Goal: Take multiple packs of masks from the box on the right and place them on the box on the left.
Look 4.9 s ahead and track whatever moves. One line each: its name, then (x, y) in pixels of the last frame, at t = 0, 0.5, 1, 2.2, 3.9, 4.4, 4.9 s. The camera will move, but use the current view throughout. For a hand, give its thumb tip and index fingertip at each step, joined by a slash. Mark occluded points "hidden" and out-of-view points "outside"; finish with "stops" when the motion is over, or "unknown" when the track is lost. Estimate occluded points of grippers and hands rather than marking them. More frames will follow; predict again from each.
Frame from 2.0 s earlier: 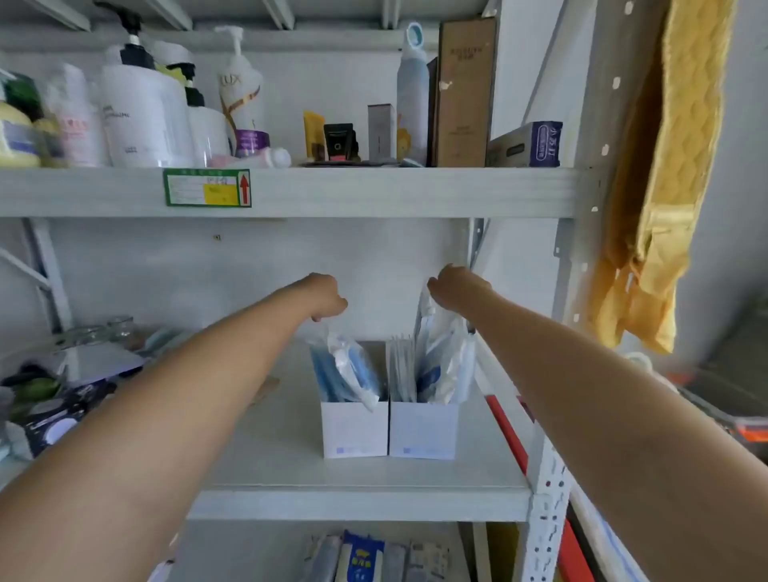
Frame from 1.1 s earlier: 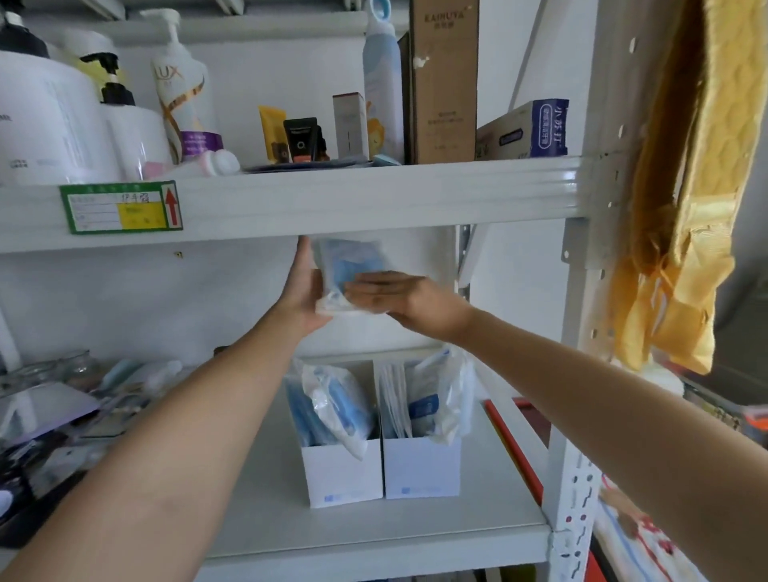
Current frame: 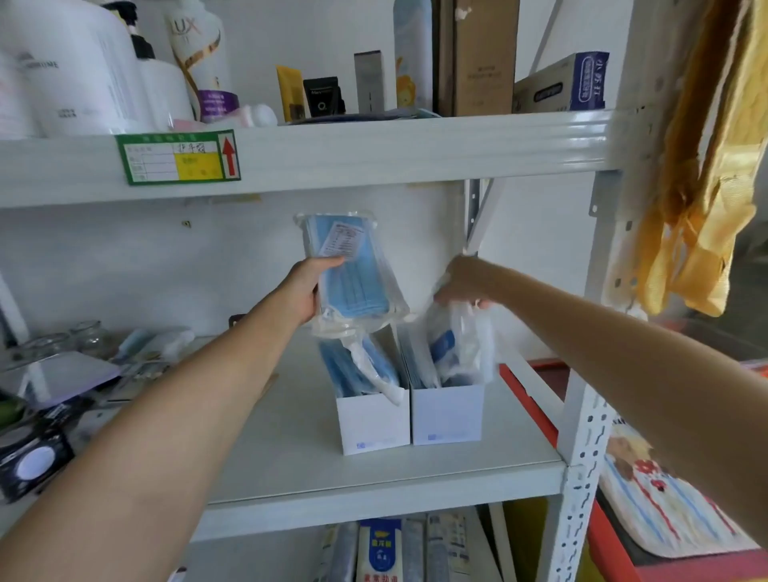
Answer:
stack of blue mask packs in clear plastic: (352, 274) (334, 269) (312, 272) (340, 289) hidden (225, 412) (237, 399)
mask pack with white printed back: (454, 340) (377, 267) (338, 247) hidden hidden hidden hidden
blue mask pack with white edge: (374, 366) (374, 366) (374, 366) (374, 366) (374, 366) (366, 359) (398, 308)
left hand: (350, 260)/(352, 256) (335, 257)/(358, 254) (286, 230)/(330, 259) (311, 259)/(326, 261) unknown
right hand: (442, 299)/(451, 294) (396, 301)/(376, 302) (307, 280)/(312, 273) (467, 252)/(467, 260) unknown

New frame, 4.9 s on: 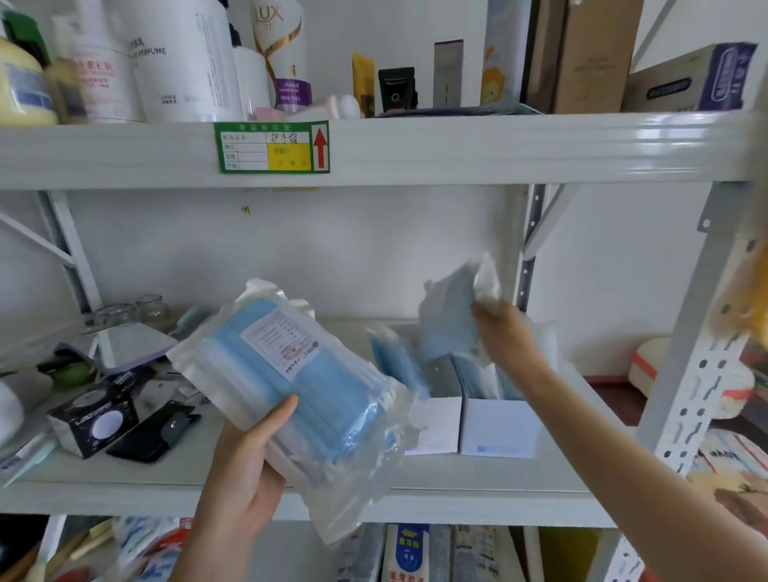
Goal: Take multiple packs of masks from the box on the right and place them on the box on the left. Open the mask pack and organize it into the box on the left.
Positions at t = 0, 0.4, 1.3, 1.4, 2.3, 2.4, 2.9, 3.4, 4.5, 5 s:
stack of blue mask packs in clear plastic: (300, 390) (300, 403) (288, 417) (281, 410) (319, 384) (316, 389) (275, 412) (329, 399) (363, 410) (363, 410)
blue mask pack with white edge: (458, 312) (329, 375) hidden hidden hidden hidden hidden hidden hidden hidden
bunch of wrapped blue masks: hidden hidden hidden hidden (406, 364) (406, 364) (406, 364) (406, 364) (406, 364) (422, 367)
left hand: (297, 394)/(291, 360) (312, 400)/(304, 378) (272, 411)/(271, 382) (269, 406)/(267, 380) (265, 381)/(299, 357) (274, 351)/(339, 351) (261, 389)/(290, 390) (317, 373)/(316, 378) (344, 311)/(351, 315) (397, 332)/(390, 328)
right hand: (478, 304)/(467, 313) (384, 412)/(348, 383) (451, 341)/(453, 333) (426, 382)/(443, 349) (379, 420)/(349, 408) (369, 449)/(339, 432) (310, 499)/(290, 409) (344, 442)/(343, 393) (429, 303)/(433, 297) (432, 362)/(438, 377)

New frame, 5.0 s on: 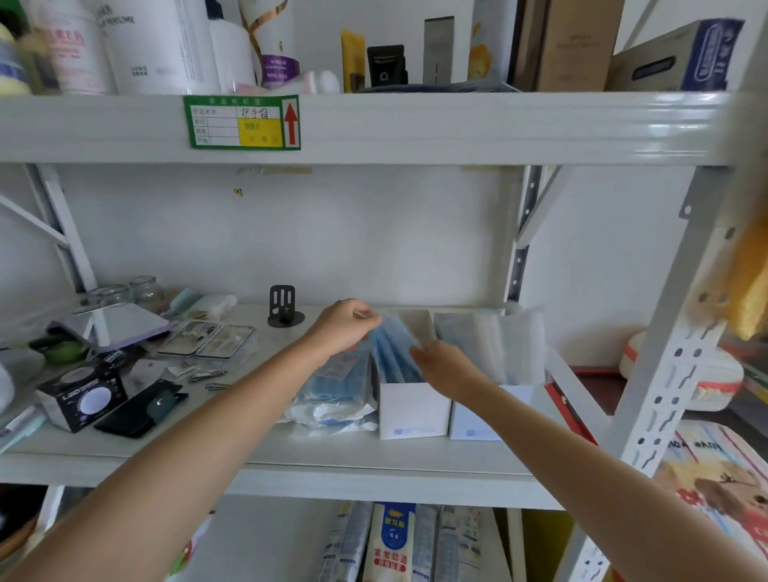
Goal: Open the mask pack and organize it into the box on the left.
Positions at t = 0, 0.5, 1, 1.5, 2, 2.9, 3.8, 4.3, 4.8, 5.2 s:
bunch of wrapped blue masks: (401, 350) (431, 340) (400, 356) (434, 324) (415, 325) (394, 302) (396, 298) (385, 410) (396, 336) (419, 319)
thin bunch of wrapped blue masks: hidden (372, 352) (385, 343) (400, 333) stops
left hand: (379, 316)/(374, 313) (350, 324)/(356, 332) (367, 343)/(362, 350) (397, 284)/(384, 292) (416, 307)/(425, 301) (386, 281)/(390, 269) (399, 312)/(400, 305) (399, 417)/(393, 393) (399, 313)/(383, 335) (410, 307)/(400, 312)
right hand: (413, 346)/(421, 362) (451, 350)/(451, 338) (462, 436)/(418, 384) (487, 372)/(462, 319) (446, 381)/(441, 337) (479, 316)/(475, 319) (438, 317)/(474, 289) (393, 436)/(391, 421) (401, 350)/(427, 384) (431, 335)/(426, 349)

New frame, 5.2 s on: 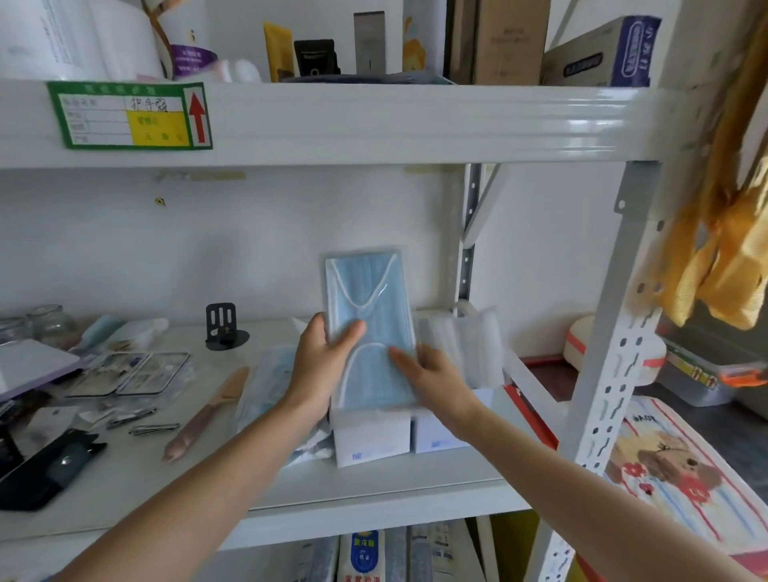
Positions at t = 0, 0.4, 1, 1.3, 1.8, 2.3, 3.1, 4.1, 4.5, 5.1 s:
bunch of wrapped blue masks: (372, 332) (436, 283) (576, 256) (547, 300) (524, 294) (490, 315) (458, 344) (459, 349) (436, 359) (436, 359)
left hand: (362, 319)/(352, 325) (402, 267)/(407, 272) (461, 335)/(444, 349) (428, 387)/(417, 381) (464, 388)/(441, 381) (463, 384)/(439, 386) (415, 409)/(406, 410) (427, 360)/(424, 364) (442, 352)/(432, 361) (413, 321)/(408, 317)
right hand: (386, 347)/(382, 362) (450, 294)/(475, 265) (541, 270)/(518, 252) (497, 287)/(484, 275) (458, 277)/(471, 289) (435, 318)/(461, 310) (463, 371)/(464, 372) (452, 398)/(456, 383) (452, 336)/(456, 356) (459, 313)/(483, 343)

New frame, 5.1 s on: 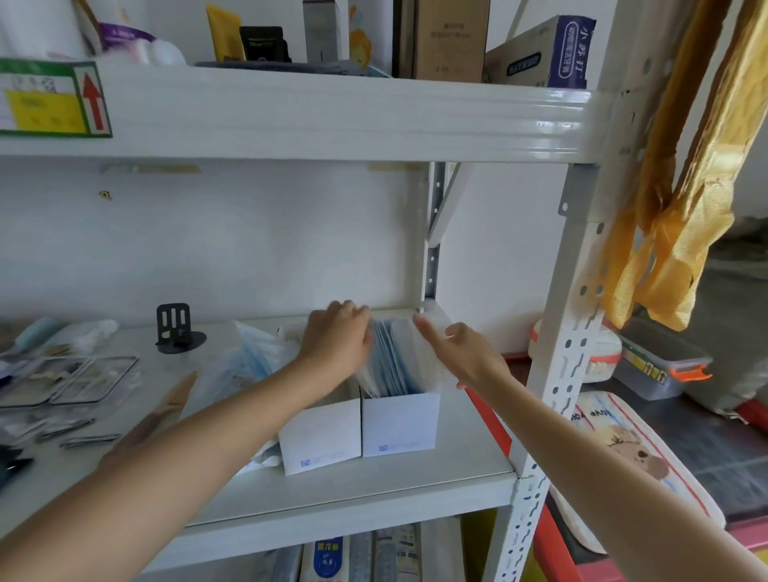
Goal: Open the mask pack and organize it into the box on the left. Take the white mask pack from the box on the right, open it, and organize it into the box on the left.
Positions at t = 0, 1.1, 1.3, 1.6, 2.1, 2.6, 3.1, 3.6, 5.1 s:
bunch of wrapped white masks: (418, 350) (282, 323) (238, 330) (192, 340) (139, 321) (169, 299) (222, 295) (261, 275) (325, 297)
left hand: (367, 323)/(363, 318) (286, 359)/(293, 341) (248, 363)/(269, 337) (206, 354)/(245, 349) (222, 352)/(235, 318) (186, 253)/(167, 252) (236, 259)/(231, 270) (294, 252)/(296, 265) (303, 326)/(310, 338)
right hand: (410, 315)/(438, 344) (350, 356)/(321, 329) (302, 404)/(270, 360) (255, 405)/(224, 379) (218, 303)/(272, 279) (211, 276)/(247, 287) (274, 277)/(309, 239) (339, 323)/(304, 281) (338, 285)/(364, 301)

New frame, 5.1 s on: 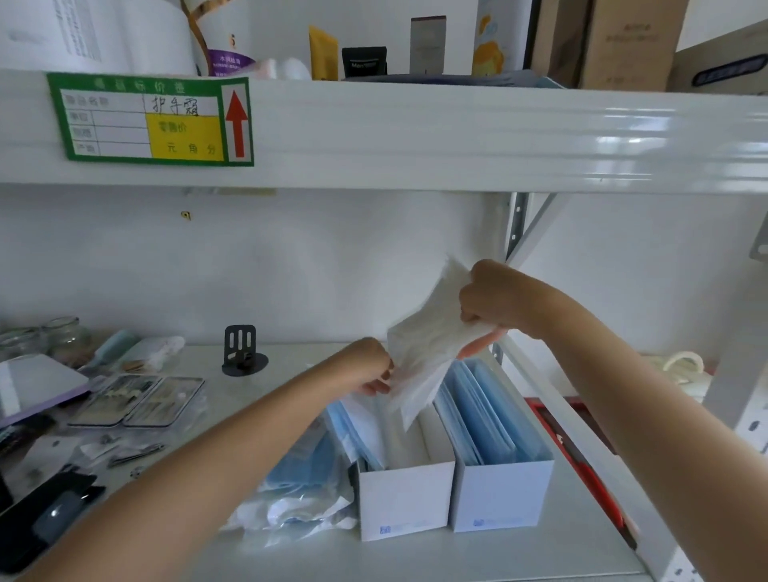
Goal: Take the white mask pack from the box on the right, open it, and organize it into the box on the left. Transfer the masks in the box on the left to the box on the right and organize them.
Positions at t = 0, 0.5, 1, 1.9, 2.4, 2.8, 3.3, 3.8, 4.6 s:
bunch of wrapped white masks: (430, 342) (423, 377) (385, 383) (397, 396) (408, 411) (412, 405) (416, 402) (423, 430) (423, 430)
thin bunch of wrapped blue masks: (350, 432) (350, 432) (350, 432) (350, 432) (350, 432) (379, 443) (380, 450) (415, 387) (625, 368)
right hand: (441, 327)/(469, 347) (425, 357)/(427, 368) (413, 441)/(375, 383) (406, 435)/(427, 426) (440, 418)/(433, 378) (439, 424)/(433, 410) (436, 414)/(430, 399) (352, 385)/(386, 326) (543, 332)/(530, 338)

